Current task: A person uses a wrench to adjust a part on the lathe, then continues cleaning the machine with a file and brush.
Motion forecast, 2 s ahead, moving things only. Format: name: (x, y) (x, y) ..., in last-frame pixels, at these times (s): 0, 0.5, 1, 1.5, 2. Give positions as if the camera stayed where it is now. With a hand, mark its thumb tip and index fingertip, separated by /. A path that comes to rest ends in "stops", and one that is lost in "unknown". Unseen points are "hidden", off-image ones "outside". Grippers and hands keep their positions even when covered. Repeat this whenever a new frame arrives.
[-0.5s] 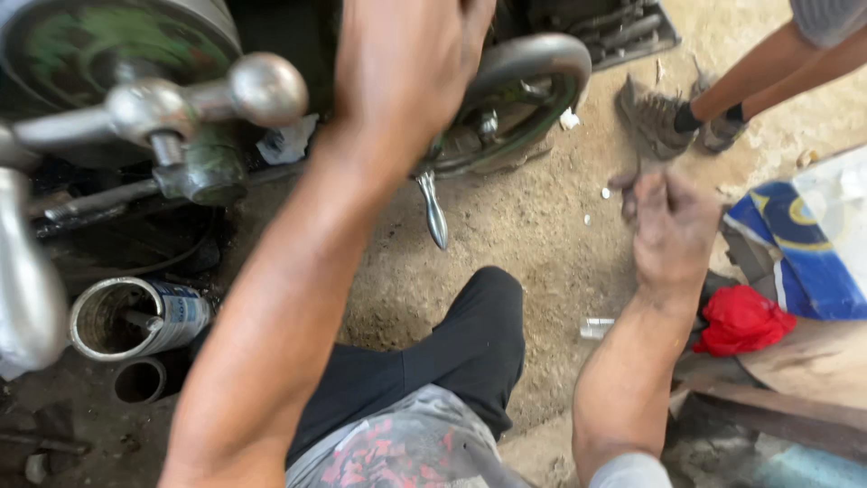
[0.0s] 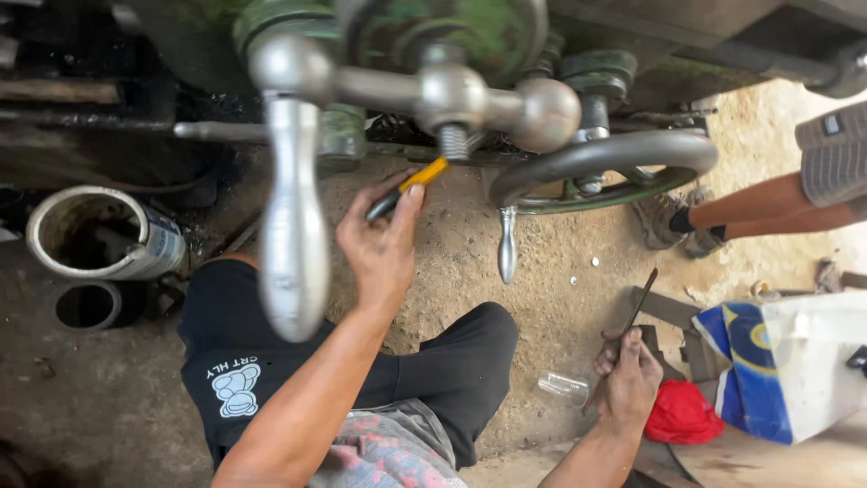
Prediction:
yellow-handled brush: (420, 179) (431, 168) (448, 165) (428, 181) (423, 165)
thin dark metal file: (637, 309) (617, 311) (601, 306) (761, 248) (640, 296)
left hand: (422, 195)/(409, 180) (423, 186)/(415, 190) (433, 185)/(428, 187) (416, 203)/(409, 205) (423, 181)/(415, 198)
right hand: (636, 331)/(609, 342) (613, 332)/(587, 344) (605, 329)/(580, 337) (733, 297)/(716, 275) (630, 330)/(612, 319)

